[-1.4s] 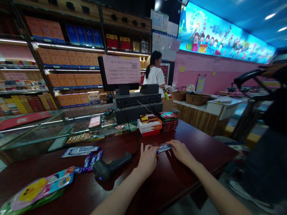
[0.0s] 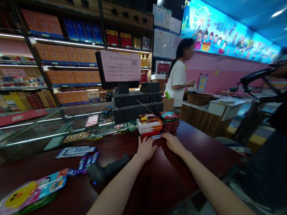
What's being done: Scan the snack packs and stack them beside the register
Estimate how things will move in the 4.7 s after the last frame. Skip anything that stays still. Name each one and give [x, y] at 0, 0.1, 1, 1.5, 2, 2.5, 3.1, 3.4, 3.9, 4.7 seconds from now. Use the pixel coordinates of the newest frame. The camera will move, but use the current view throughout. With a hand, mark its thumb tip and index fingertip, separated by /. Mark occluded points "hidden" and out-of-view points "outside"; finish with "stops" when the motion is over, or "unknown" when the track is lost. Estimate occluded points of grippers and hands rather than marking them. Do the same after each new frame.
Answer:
long blue and white snack pack: [78, 150] [78, 150] [78, 150] [78, 150] [76, 152] [76, 151] [81, 146] [96, 145] [103, 145] [96, 148]
left hand: [156, 146]/[155, 142] [156, 146]/[155, 141] [113, 143]/[115, 142] [87, 149]/[89, 147] [70, 152]/[75, 148] [65, 154]/[72, 150] [71, 150]/[76, 145] [88, 149]/[91, 144] [95, 149]/[95, 142] [95, 153]/[95, 144]
right hand: [169, 141]/[160, 136] [168, 141]/[160, 136] [137, 142]/[129, 139] [117, 146]/[109, 145] [101, 148]/[94, 149] [92, 153]/[88, 150] [101, 145]/[97, 143] [115, 143]/[114, 140] [119, 139]/[120, 141] [113, 141]/[115, 142]

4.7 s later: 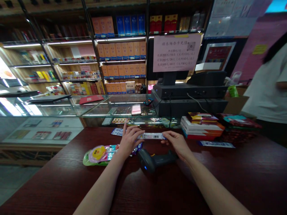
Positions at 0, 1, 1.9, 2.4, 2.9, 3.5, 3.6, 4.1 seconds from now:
long blue and white snack pack: [152, 136] [139, 128] [132, 127] [132, 128] [133, 127] [138, 127] [142, 128] [159, 135]
black handheld barcode scanner: [153, 161] [153, 161] [154, 146] [154, 147] [151, 156] [151, 160] stops
left hand: [144, 140]/[145, 131] [133, 132]/[134, 126] [127, 130]/[128, 124] [127, 130]/[127, 124] [127, 130]/[128, 124] [130, 130]/[130, 124] [132, 131]/[133, 125] [142, 135]/[145, 129]
right hand: [163, 133]/[162, 135] [163, 166]/[156, 149] [159, 155]/[155, 143] [160, 156]/[155, 144] [158, 166]/[153, 152] [157, 158]/[152, 148] [159, 147]/[155, 142] [164, 138]/[162, 133]

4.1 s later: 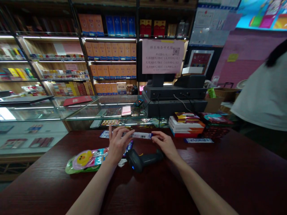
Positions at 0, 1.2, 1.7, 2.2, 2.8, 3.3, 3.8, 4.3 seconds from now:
long blue and white snack pack: [140, 136] [140, 134] [141, 133] [142, 135] [153, 138] [176, 140] [201, 144] [205, 141]
left hand: [131, 137]/[134, 130] [124, 132]/[126, 131] [126, 133]/[127, 131] [127, 133]/[127, 130] [136, 136]/[136, 128] [154, 137]/[158, 130] [182, 146]/[182, 140] [191, 148]/[189, 142]
right hand: [152, 138]/[151, 133] [155, 137]/[154, 136] [157, 136]/[154, 134] [157, 141]/[156, 135] [167, 145]/[165, 133] [189, 147]/[185, 137] [215, 150]/[210, 140] [220, 148]/[216, 141]

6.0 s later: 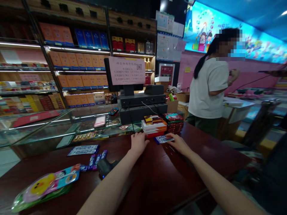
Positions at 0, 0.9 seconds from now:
left hand: [148, 141]/[147, 137] [98, 144]/[98, 142]
right hand: [169, 142]/[165, 137] [130, 143]/[126, 141]

